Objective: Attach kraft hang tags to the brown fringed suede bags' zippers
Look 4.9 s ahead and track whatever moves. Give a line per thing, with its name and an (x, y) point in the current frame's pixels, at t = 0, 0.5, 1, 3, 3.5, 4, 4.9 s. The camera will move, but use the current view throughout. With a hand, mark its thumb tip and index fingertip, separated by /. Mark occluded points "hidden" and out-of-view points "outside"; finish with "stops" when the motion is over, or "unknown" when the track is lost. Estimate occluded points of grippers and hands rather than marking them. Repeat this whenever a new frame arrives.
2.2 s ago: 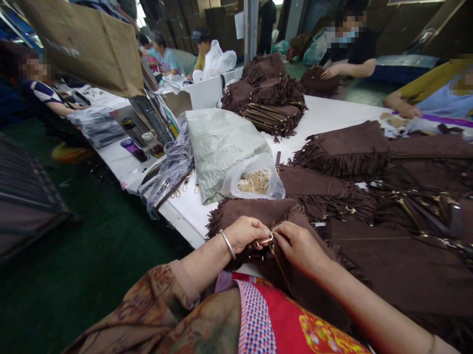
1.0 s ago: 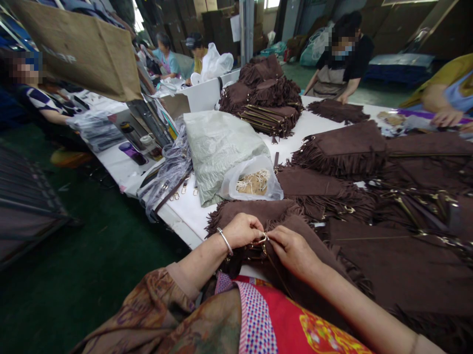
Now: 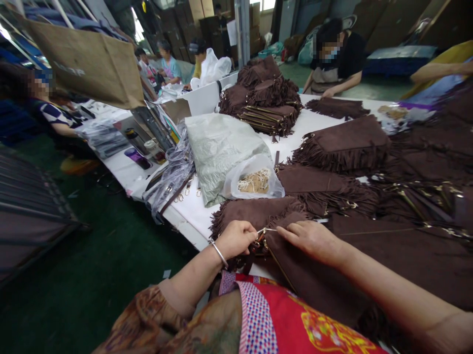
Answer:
brown fringed suede bag: (318, 277) (318, 261) (317, 260) (313, 248) (300, 248) outside (401, 260)
kraft hang tag with string: hidden (265, 255) (267, 259) hidden hidden outside hidden
left hand: (257, 235)/(258, 240) (262, 245)/(257, 252) (264, 247)/(257, 256) unknown
right hand: (293, 237)/(277, 230) (260, 242)/(258, 250) (261, 245)/(263, 252) (271, 252)/(266, 221) (300, 297)/(312, 247) unknown

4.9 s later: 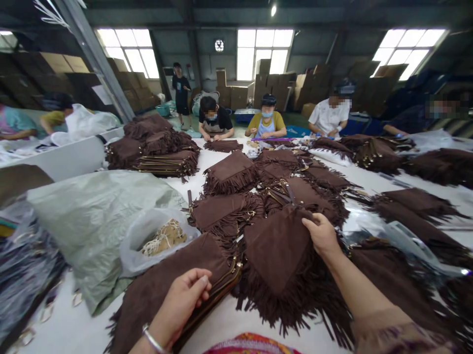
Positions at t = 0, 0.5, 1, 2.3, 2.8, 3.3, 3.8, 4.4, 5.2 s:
brown fringed suede bag: (277, 246) (257, 294) (235, 303) (226, 284) (231, 304) (231, 304) (237, 306) (228, 300) (221, 305)
kraft hang tag with string: hidden hidden hidden hidden (154, 246) (170, 269) hidden hidden hidden
left hand: (212, 277)/(213, 277) (202, 272)/(211, 258) (179, 299)/(184, 295) (167, 236)/(163, 238) (166, 244)/(167, 248) (169, 268)/(173, 270) (177, 297)/(184, 284) (166, 289)/(170, 287) (161, 276)/(164, 275)
right hand: (304, 218)/(306, 217) (244, 242)/(241, 238) (202, 261)/(195, 256) (182, 292)/(179, 292) (187, 255)/(181, 245) (173, 274)/(171, 265) (184, 270)/(187, 273) (176, 280)/(180, 286) (170, 278)/(180, 286)

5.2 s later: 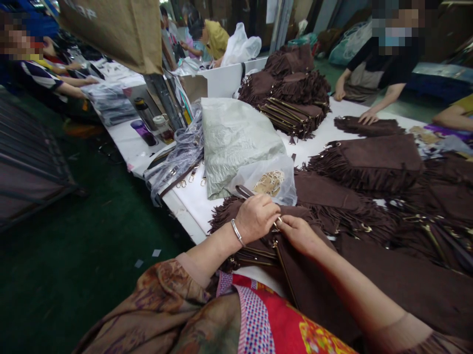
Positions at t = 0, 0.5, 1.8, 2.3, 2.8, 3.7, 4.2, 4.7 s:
brown fringed suede bag: (321, 285) (327, 293) (336, 300) (308, 245) outside outside stops
kraft hang tag with string: hidden (322, 231) (272, 220) hidden hidden hidden hidden hidden
stack of brown fringed suede bags: hidden hidden hidden outside outside (388, 284) (369, 236) (354, 225)
bunch of brown fringed suede bags: hidden hidden hidden hidden hidden hidden outside (453, 352)
left hand: (278, 215)/(277, 215) (273, 229)/(275, 233) (289, 217)/(289, 218) unknown
right hand: (277, 220)/(279, 231) (285, 232)/(278, 227) (322, 235)/(312, 234) (381, 297)/(374, 257) outside unknown

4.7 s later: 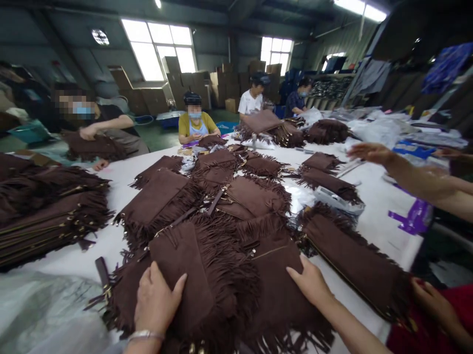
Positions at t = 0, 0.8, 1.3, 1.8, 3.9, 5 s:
stack of brown fringed suede bags: (191, 280) (185, 273) (206, 254) (206, 254) hidden hidden
bunch of brown fringed suede bags: (277, 285) (264, 251) (266, 250) (259, 245) (239, 297) (239, 297)
bunch of brown fringed suede bags: (253, 199) (253, 199) (251, 199) hidden (174, 255) (172, 258)
left hand: (187, 270)/(163, 260) (161, 267)/(155, 276) (223, 185)/(216, 194) unknown
right hand: (291, 265)/(293, 257) (273, 238)/(281, 238) (281, 239)/(282, 243) (271, 224)/(264, 225) (246, 213)/(244, 215) unknown

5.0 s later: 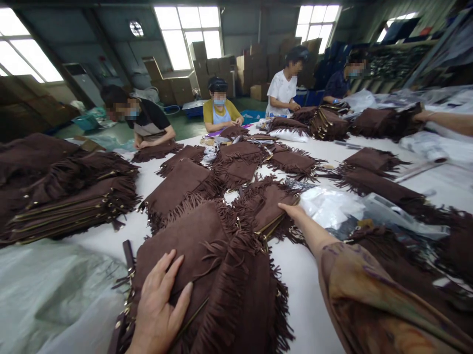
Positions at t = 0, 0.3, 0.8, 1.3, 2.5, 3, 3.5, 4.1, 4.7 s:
bunch of brown fringed suede bags: (188, 261) (188, 263) outside stops
brown fringed suede bags with gold zippers: (270, 203) (268, 202) (164, 174) (189, 268) (197, 263) (201, 269) stops
left hand: (188, 284)/(184, 258) (187, 285)/(183, 260) outside outside (78, 295)/(75, 290) unknown

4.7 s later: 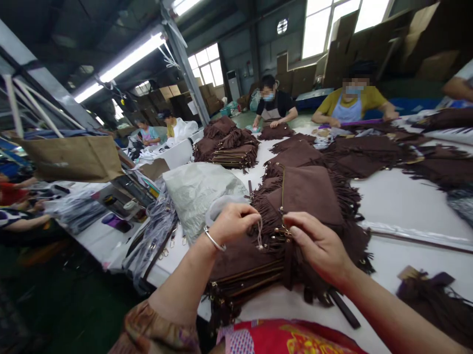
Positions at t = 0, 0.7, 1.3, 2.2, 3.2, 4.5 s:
kraft hang tag with string: (255, 226) (294, 229) (290, 218) (288, 219) (288, 221) hidden
left hand: (259, 217)/(260, 223) (289, 226)/(290, 231) (291, 223)/(287, 222) (290, 225)/(285, 223) (285, 222)/(289, 223) unknown
right hand: (292, 232)/(282, 222) (304, 234)/(297, 234) (298, 220)/(300, 226) (299, 224)/(298, 228) (296, 224)/(295, 225) (293, 223)/(293, 223)

